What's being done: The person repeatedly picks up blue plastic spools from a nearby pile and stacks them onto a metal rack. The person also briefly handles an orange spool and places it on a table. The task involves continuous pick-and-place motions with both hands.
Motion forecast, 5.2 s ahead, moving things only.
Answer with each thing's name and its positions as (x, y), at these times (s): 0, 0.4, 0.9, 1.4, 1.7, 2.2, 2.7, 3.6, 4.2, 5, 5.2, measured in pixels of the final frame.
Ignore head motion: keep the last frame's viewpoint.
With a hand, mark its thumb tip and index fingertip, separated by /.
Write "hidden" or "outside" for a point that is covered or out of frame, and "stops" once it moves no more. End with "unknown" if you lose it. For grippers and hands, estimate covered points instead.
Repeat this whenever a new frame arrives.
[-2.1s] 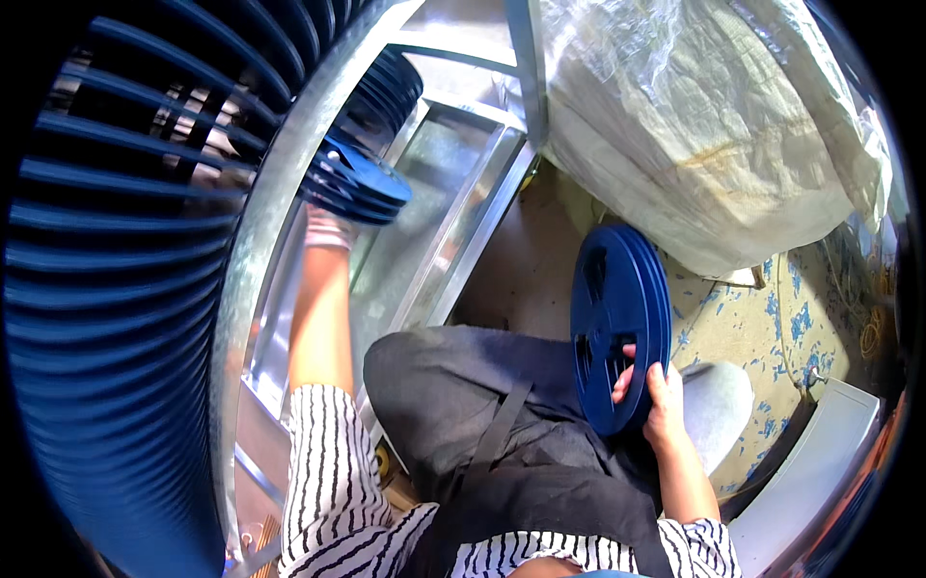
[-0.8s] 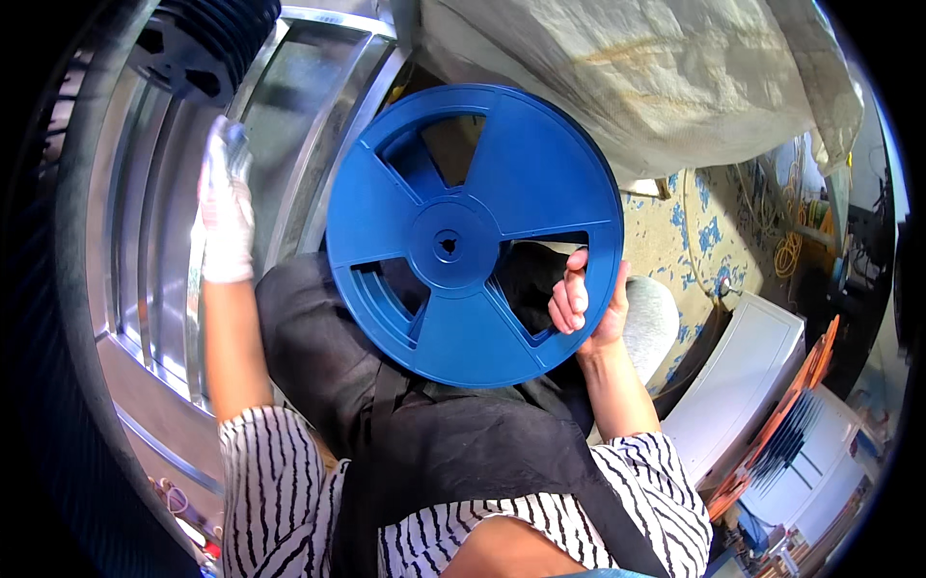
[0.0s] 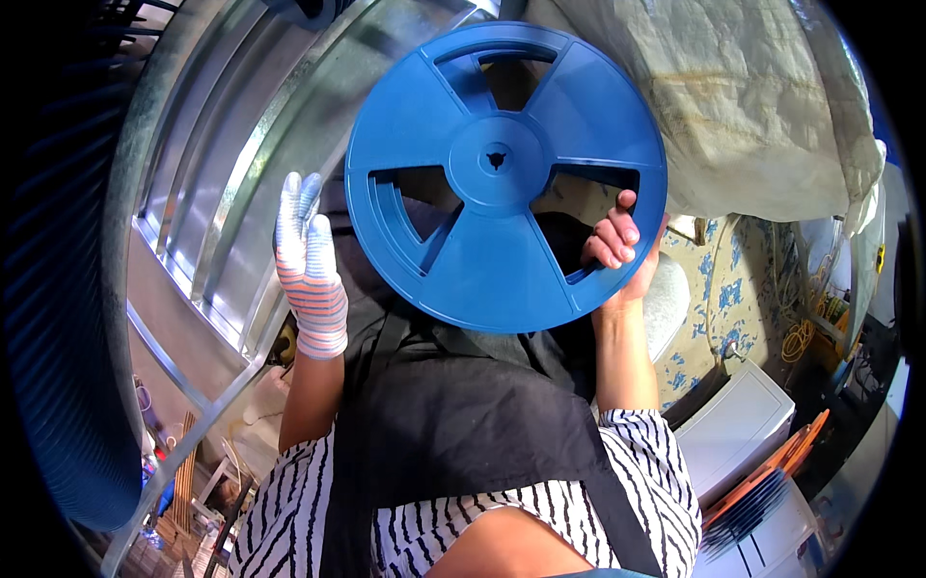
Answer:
blue plastic spool: (498, 162) (463, 168) (368, 181) (380, 185) (411, 217) (400, 221) (396, 222) hidden hidden (318, 194) (302, 197)
blue plastic spool: (503, 171) (539, 169) (589, 198) (571, 198) (546, 159) (551, 150) (547, 150) (446, 158) (432, 149) (536, 157) (539, 148)
left hand: (318, 214)/(294, 175) (478, 223)/(428, 161) (354, 227)/(422, 196) (373, 242)/(425, 197) (445, 281)/(450, 240) (432, 293)/(427, 269) (421, 295)/(418, 256) unknown
right hand: (673, 214)/(628, 192) (642, 259)/(545, 217) (595, 230)/(567, 216) (598, 205)/(565, 205) (497, 189)/(516, 152) (491, 176)/(510, 152) (487, 177)/(501, 155) (365, 333)/(394, 288) (379, 338)/(382, 284) (690, 241)/(646, 214) (681, 233)/(652, 213)

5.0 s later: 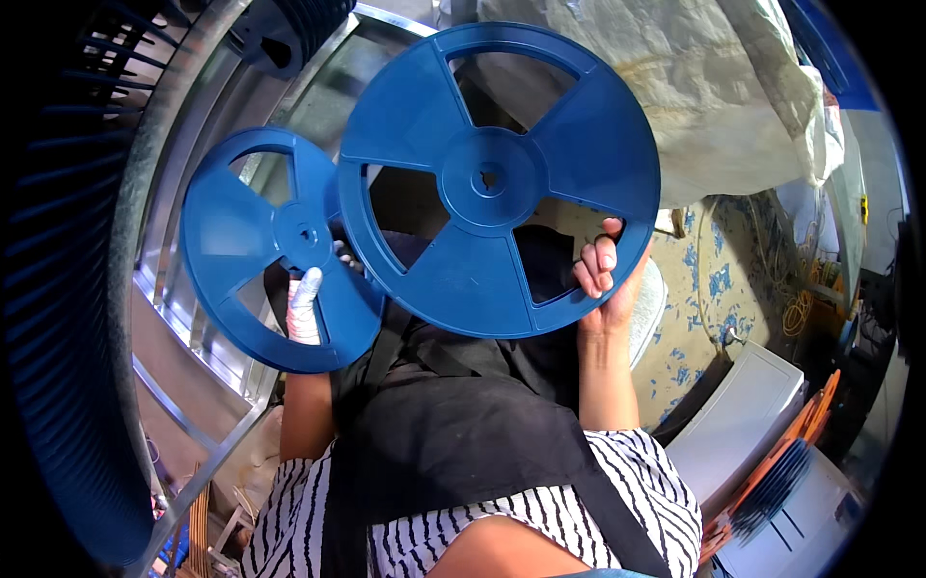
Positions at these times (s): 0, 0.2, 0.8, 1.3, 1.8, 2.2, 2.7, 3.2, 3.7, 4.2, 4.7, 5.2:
blue plastic spool: (297, 240) (283, 243) (279, 243) (307, 244) (367, 234) (390, 245) (398, 255) (358, 259) (246, 166) (262, 28) (263, 29) outside
blue plastic spool: (491, 179) (494, 170) (481, 174) (444, 180) (406, 221) (400, 241) (411, 254) (360, 253) (250, 141) (253, 38) (255, 37) outside
left hand: (315, 268)/(318, 238) (305, 270)/(310, 243) (308, 265)/(306, 236) (367, 263)/(355, 229) (398, 262)/(429, 218) (410, 269)/(442, 230) (398, 280)/(431, 241) (363, 294)/(415, 251) (254, 154)/(274, 146) (234, 36)/(251, 19) (243, 20)/(265, 17) (316, 91)/(308, 64)
right hand: (656, 234)/(605, 215) (647, 228)/(612, 214) (635, 220)/(598, 210) (575, 259)/(497, 239) (345, 395)/(334, 340) (493, 202)/(479, 208) (492, 206)/(483, 214) (522, 230)/(505, 238) (620, 206)/(606, 202) (623, 264)/(614, 268) (612, 260)/(603, 266) (550, 176)/(529, 184)

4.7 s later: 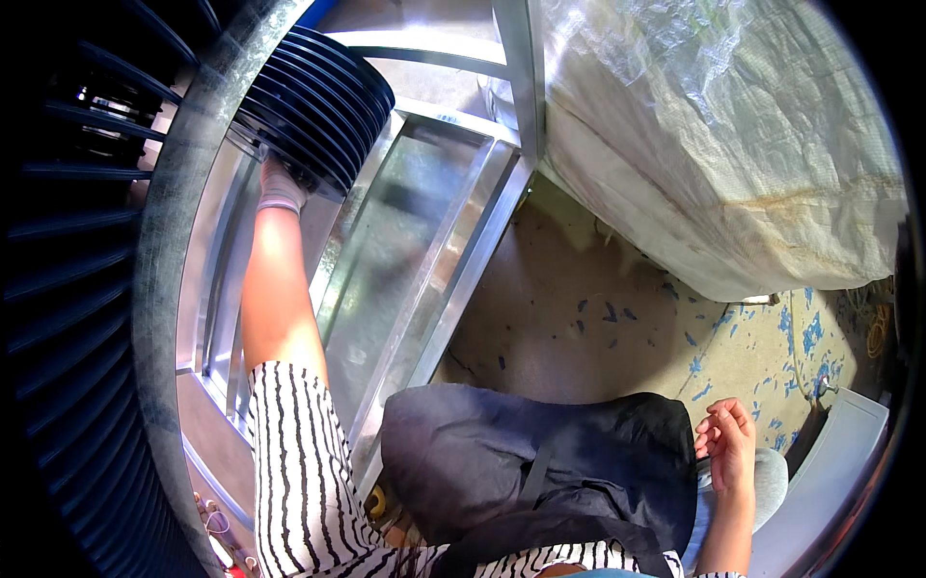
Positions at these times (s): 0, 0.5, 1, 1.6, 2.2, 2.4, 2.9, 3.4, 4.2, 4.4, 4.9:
blue plastic spool: (297, 144) (320, 49) hidden hidden hidden hidden hidden hidden hidden hidden hidden
blue plastic spool: (289, 155) (306, 57) hidden hidden hidden hidden hidden hidden hidden hidden hidden
left hand: (270, 137)/(295, 129) (372, 243)/(355, 204) (496, 514)/(509, 463) outside unknown
right hand: (724, 404)/(715, 409) (679, 369)/(653, 375) (702, 467)/(684, 456) unknown

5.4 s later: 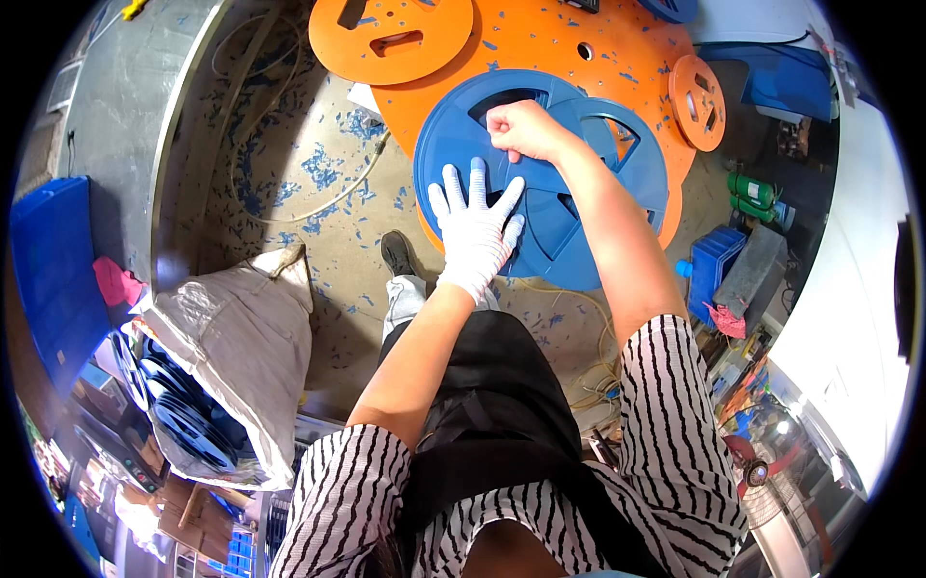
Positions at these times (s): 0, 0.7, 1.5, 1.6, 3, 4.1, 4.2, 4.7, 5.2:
tall stack of blue spools: (499, 165) (499, 165) (499, 165) (499, 165) (499, 165) (539, 176) (540, 175) (559, 169) (559, 172)
blue plastic spool: (593, 192) (595, 200) (575, 201) (575, 201) (575, 201) (545, 196) (544, 196) (592, 196) (576, 195)
left hand: (518, 218)/(518, 183) (501, 222)/(505, 183) (489, 240)/(514, 212) (489, 240)/(513, 212) (491, 247)/(518, 216) (384, 324)/(363, 295) (376, 328)/(353, 303) (380, 358)/(357, 337) (418, 358)/(395, 338)
right hand: (496, 141)/(500, 141) (513, 223)/(530, 209) (498, 139)/(500, 133) (497, 139)/(499, 134) (506, 137)/(509, 135) (441, 256)/(467, 217) (447, 257)/(470, 221) (514, 282)/(518, 248) (523, 256)/(529, 247)

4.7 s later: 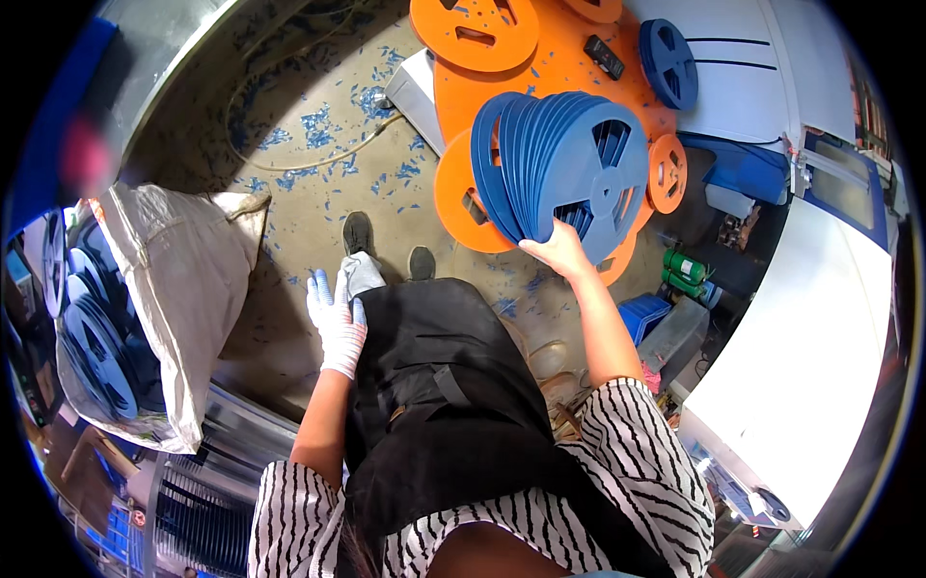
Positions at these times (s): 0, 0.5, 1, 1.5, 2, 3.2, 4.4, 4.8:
tall stack of blue spools: (567, 173) (556, 185) (616, 204) (465, 444) (360, 528) (296, 521) (293, 538) (283, 540)
blue plastic spool: (603, 188) (574, 198) hidden hidden hidden hidden hidden hidden
blue plastic spool: hidden hidden hidden (455, 476) (359, 551) (298, 571) outside outside
left hand: (355, 301)/(341, 270) (393, 312)/(380, 282) (400, 378)/(381, 361) (363, 447)/(341, 444) (370, 512)/(356, 512) outside/(298, 563) outside/(300, 573) outside/(298, 570)
right hand: (521, 245)/(528, 220) (514, 240)/(520, 234) (597, 256)/(594, 236) (592, 481)/(566, 473) (424, 573)/(406, 569) (292, 556)/(296, 549) outside/(327, 577) outside

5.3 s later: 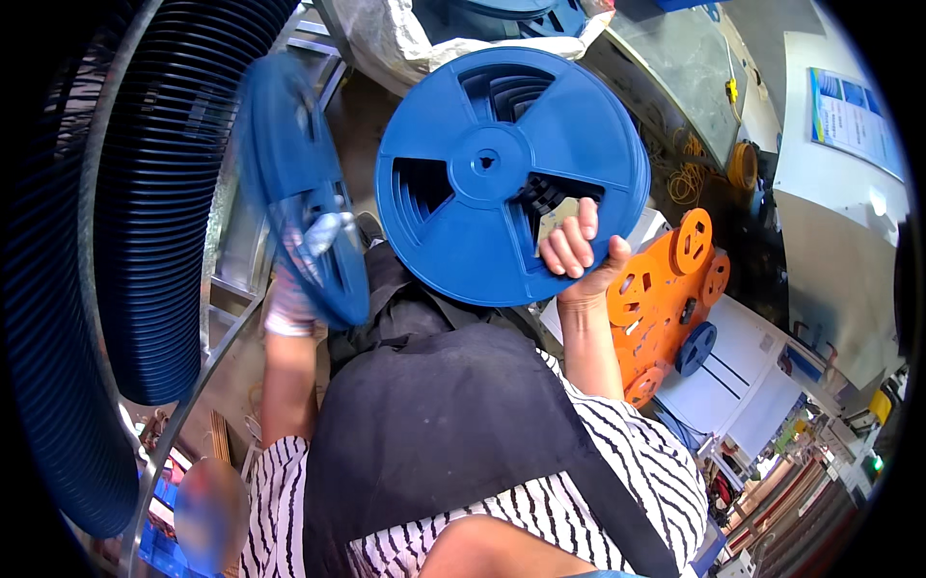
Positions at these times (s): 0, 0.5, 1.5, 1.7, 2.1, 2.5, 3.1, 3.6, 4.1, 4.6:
tall stack of blue spools: (498, 169) (490, 178) (521, 202) (526, 201) (544, 179) (566, 164) (489, 160) (500, 170) (537, 206) (527, 155)
blue plastic spool: (304, 191) (400, 183) (324, 178) (326, 179) (288, 187) (252, 181) (393, 179) (303, 190) (334, 183) (374, 138)
blue plastic spool: (486, 163) (439, 181) (325, 163) (323, 168) (279, 180) (251, 179) (414, 179) (331, 183) (334, 174) (376, 133)
blue plastic spool: hidden hidden hidden hidden (536, 173) (565, 161) (441, 168) (359, 176) (334, 164) (377, 128)
left hand: (331, 221)/(332, 194) (406, 212)/(426, 189) (290, 216)/(373, 172) (288, 211)/(368, 170) (257, 237)/(319, 191) (239, 246)/(301, 189) (432, 223)/(406, 170) (346, 228)/(376, 195) (304, 202)/(372, 178) (356, 155)/(410, 146)
right hand: (621, 235)/(594, 234) (459, 240)/(438, 212) (584, 203)/(561, 208) (593, 204)/(566, 212) (666, 249)/(628, 247) (691, 260)/(659, 254) (472, 233)/(448, 237) (515, 204)/(495, 192) (583, 194)/(559, 190) (538, 160)/(526, 162)

